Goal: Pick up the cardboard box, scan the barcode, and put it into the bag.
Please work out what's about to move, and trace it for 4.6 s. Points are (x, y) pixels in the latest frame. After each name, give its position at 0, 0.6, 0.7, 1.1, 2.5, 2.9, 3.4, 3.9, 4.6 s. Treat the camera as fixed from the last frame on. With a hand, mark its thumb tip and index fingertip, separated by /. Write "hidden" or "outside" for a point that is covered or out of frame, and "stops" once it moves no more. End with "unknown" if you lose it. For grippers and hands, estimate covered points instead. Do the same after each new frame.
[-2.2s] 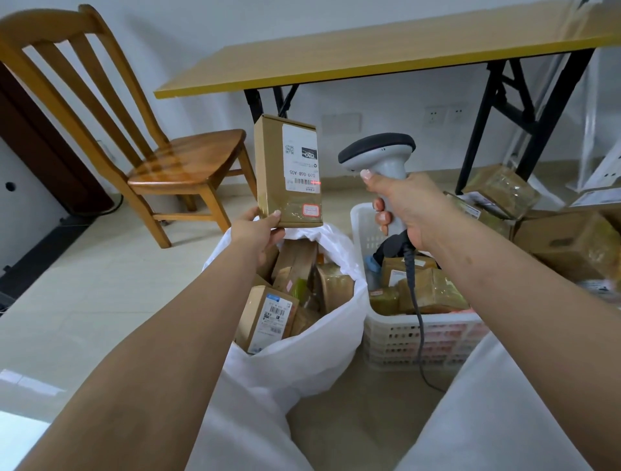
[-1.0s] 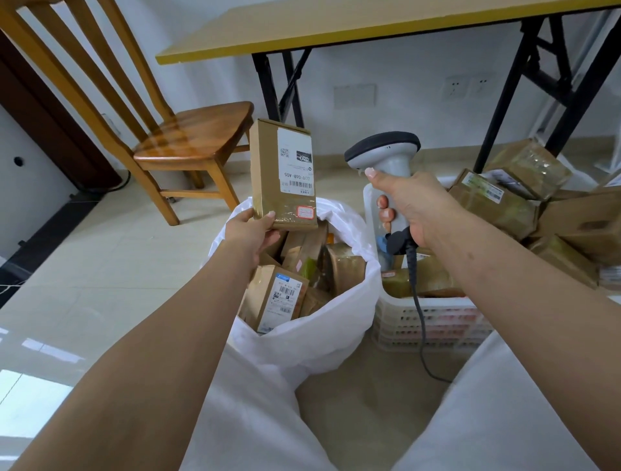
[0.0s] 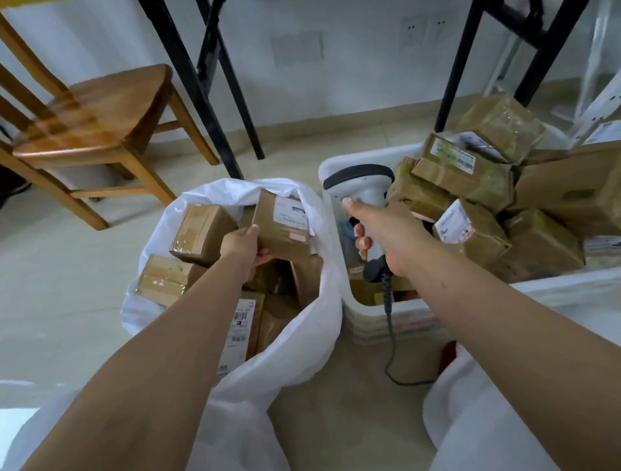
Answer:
grey handheld barcode scanner: (367, 199) (381, 201) (397, 201) (521, 201) (532, 199) (522, 198) (440, 161) (337, 149) (320, 155)
small cardboard box with 010 label: (419, 269) (419, 269) (419, 269) (419, 269) (470, 194) (403, 172) (287, 160) (179, 154) (159, 166)
left hand: (258, 228)/(257, 230) (259, 211)/(254, 229) (283, 206)/(275, 207) (427, 217)/(406, 210) (466, 195)/(460, 207) (408, 212)/(376, 180) (291, 206)/(277, 189) (191, 204)/(160, 182) (174, 211)/(144, 196)
right hand: (343, 196)/(353, 215) (359, 198)/(367, 215) (377, 197)/(384, 213) (499, 192)/(486, 213) (504, 196)/(501, 210) (497, 190)/(499, 208) (411, 170)/(412, 185) (295, 177)/(319, 186) (277, 186)/(305, 193)

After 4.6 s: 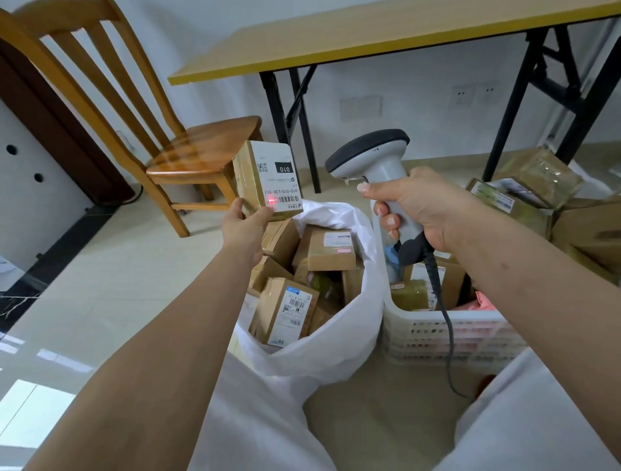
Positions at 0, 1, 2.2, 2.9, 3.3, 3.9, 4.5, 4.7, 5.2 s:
grey handheld barcode scanner: (382, 171) (385, 202) (533, 220) (560, 218) (550, 208) (434, 194) (373, 191) (370, 192) (367, 196)
small cardboard box with 010 label: (268, 179) (324, 274) (340, 308) stops
flat cardboard box with yellow-taped label: (509, 207) (509, 207) (509, 207) (501, 204) (468, 190) (345, 213) (296, 221) (291, 224) (285, 228)
left hand: (273, 208)/(256, 197) (313, 291)/(316, 256) (450, 220)/(443, 209) (486, 194)/(471, 198) (443, 194)/(432, 191) (316, 227)/(311, 225) (269, 239)/(264, 238) (263, 242)/(257, 241) (257, 246)/(250, 246)
right hand: (355, 187)/(370, 194) (363, 214)/(371, 224) (525, 203)/(517, 230) (540, 214)/(534, 224) (525, 205)/(532, 215) (413, 194)/(414, 212) (348, 203)/(360, 215) (343, 203)/(353, 216) (341, 208)/(349, 221)

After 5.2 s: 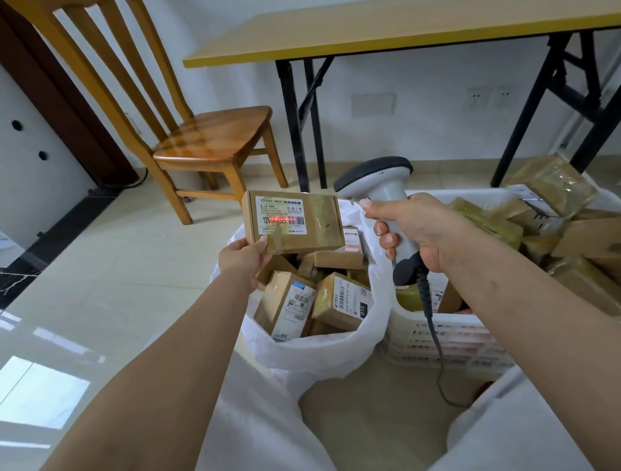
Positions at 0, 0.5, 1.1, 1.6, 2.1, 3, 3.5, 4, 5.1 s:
grey handheld barcode scanner: (385, 192) (376, 202) (396, 209) (495, 242) (580, 249) (573, 249) (530, 235) (490, 226) (412, 160)
flat cardboard box with yellow-taped label: (293, 221) (267, 226) (279, 239) stops
small cardboard box with red-outlined sticker: (513, 270) (513, 270) (513, 270) (513, 270) (512, 271) (500, 240) (473, 224) (379, 201) (302, 198)
left hand: (265, 237)/(258, 237) (246, 238)/(237, 243) (306, 240)/(299, 247) (412, 222)/(405, 226) (504, 252)/(489, 255) (518, 245)/(481, 245) (465, 235)/(450, 225) (374, 226)/(356, 204) (297, 216)/(272, 204)
right hand: (358, 203)/(364, 217) (349, 212)/(357, 222) (372, 219)/(375, 230) (467, 244)/(473, 255) (549, 244)/(556, 257) (550, 246)/(548, 258) (503, 237)/(508, 242) (471, 216)/(464, 232) (383, 163)/(388, 181)

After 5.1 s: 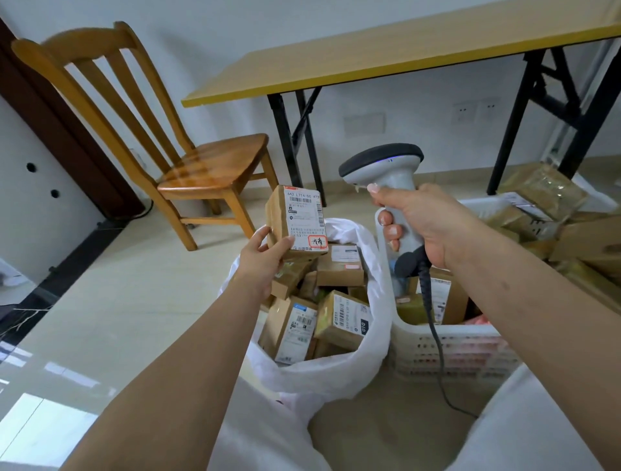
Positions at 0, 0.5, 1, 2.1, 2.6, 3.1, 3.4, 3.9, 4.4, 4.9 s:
grey handheld barcode scanner: (392, 181) (396, 186) (425, 214) (536, 221) (543, 224) (524, 218) (525, 201) (497, 179) (452, 166) (428, 166)
small cardboard box with red-outlined sticker: (297, 220) (286, 220) (330, 264) hidden hidden (332, 278) stops
long taped cardboard box with 010 label: (487, 233) (487, 233) (487, 233) (478, 234) (471, 237) (445, 219) (435, 205) (400, 207) (360, 194) (329, 187)
left hand: (292, 238)/(269, 228) (281, 231)/(259, 227) (335, 264)/(318, 246) (462, 225)/(444, 236) (447, 214)/(425, 220) (395, 193)/(394, 221) (403, 225)/(384, 184) (372, 240)/(359, 203) (336, 211)/(325, 211) (309, 202)/(299, 202)
right hand: (365, 186)/(372, 201) (372, 189)/(378, 205) (404, 215)/(406, 229) (515, 221)/(520, 232) (523, 222)/(527, 233) (504, 211)/(501, 228) (509, 183)/(514, 205) (480, 165)/(477, 193) (425, 170)/(429, 186) (402, 177)/(408, 191)

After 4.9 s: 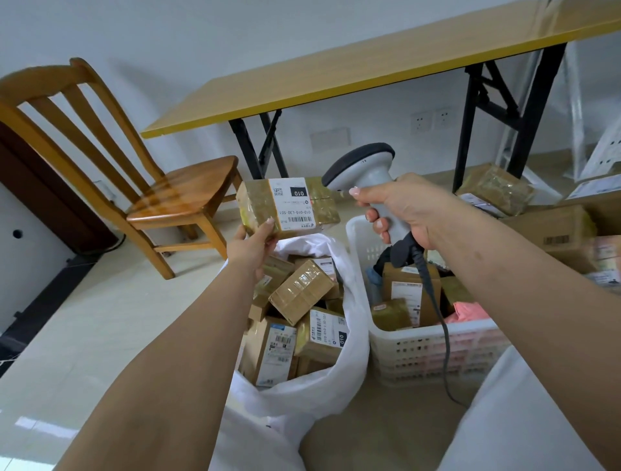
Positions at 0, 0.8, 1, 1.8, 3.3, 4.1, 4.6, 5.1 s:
grey handheld barcode scanner: (372, 181) (357, 184) (353, 186) (335, 195) (447, 231) (611, 248) (617, 251) (552, 243)
long taped cardboard box with 010 label: (288, 206) (262, 214) (258, 215) (243, 226) (295, 262) stops
taped cardboard box with 010 label and red sticker: (543, 277) (543, 277) (543, 277) (543, 277) (543, 277) (530, 282) (515, 283) (457, 226)
left hand: (272, 222)/(264, 223) (249, 230)/(238, 230) (245, 230)/(234, 231) (231, 242)/(206, 243) (372, 231)/(360, 218) (537, 274)/(535, 250) (517, 289)/(519, 251) (449, 246)/(446, 204)
right hand: (349, 193)/(357, 205) (334, 199)/(347, 205) (330, 200)/(343, 207) (313, 209)/(325, 215) (426, 235)/(433, 245) (579, 252)/(589, 259) (585, 254)/(600, 260) (524, 245)/(527, 254)

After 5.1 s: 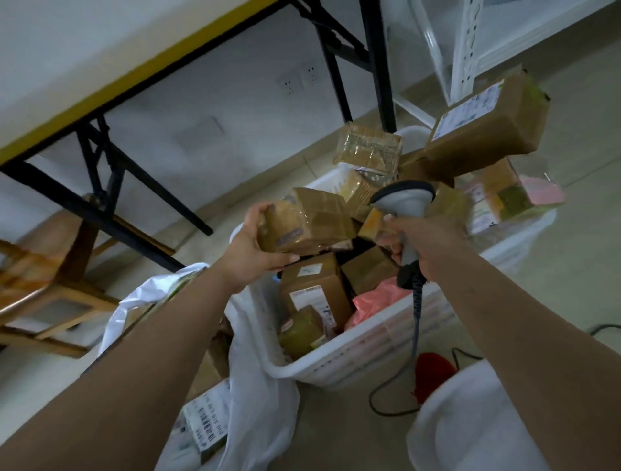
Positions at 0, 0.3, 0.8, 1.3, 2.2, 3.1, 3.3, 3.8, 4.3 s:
grey handheld barcode scanner: (405, 210) (351, 219) (327, 221) (276, 231) outside outside outside outside (16, 401)
taped cardboard box with 010 label and red sticker: (307, 222) (271, 253) (243, 250) (98, 281) outside outside outside outside outside
left hand: (296, 256)/(280, 204) (255, 222)/(257, 222) (243, 256)/(255, 257) (164, 292)/(143, 265) outside outside outside (74, 452)/(34, 441) (55, 439)/(20, 438)
right hand: (381, 220)/(384, 232) (320, 218)/(329, 237) (296, 224)/(313, 236) (248, 240)/(264, 249) outside outside outside outside/(7, 396) (2, 436)/(27, 430)

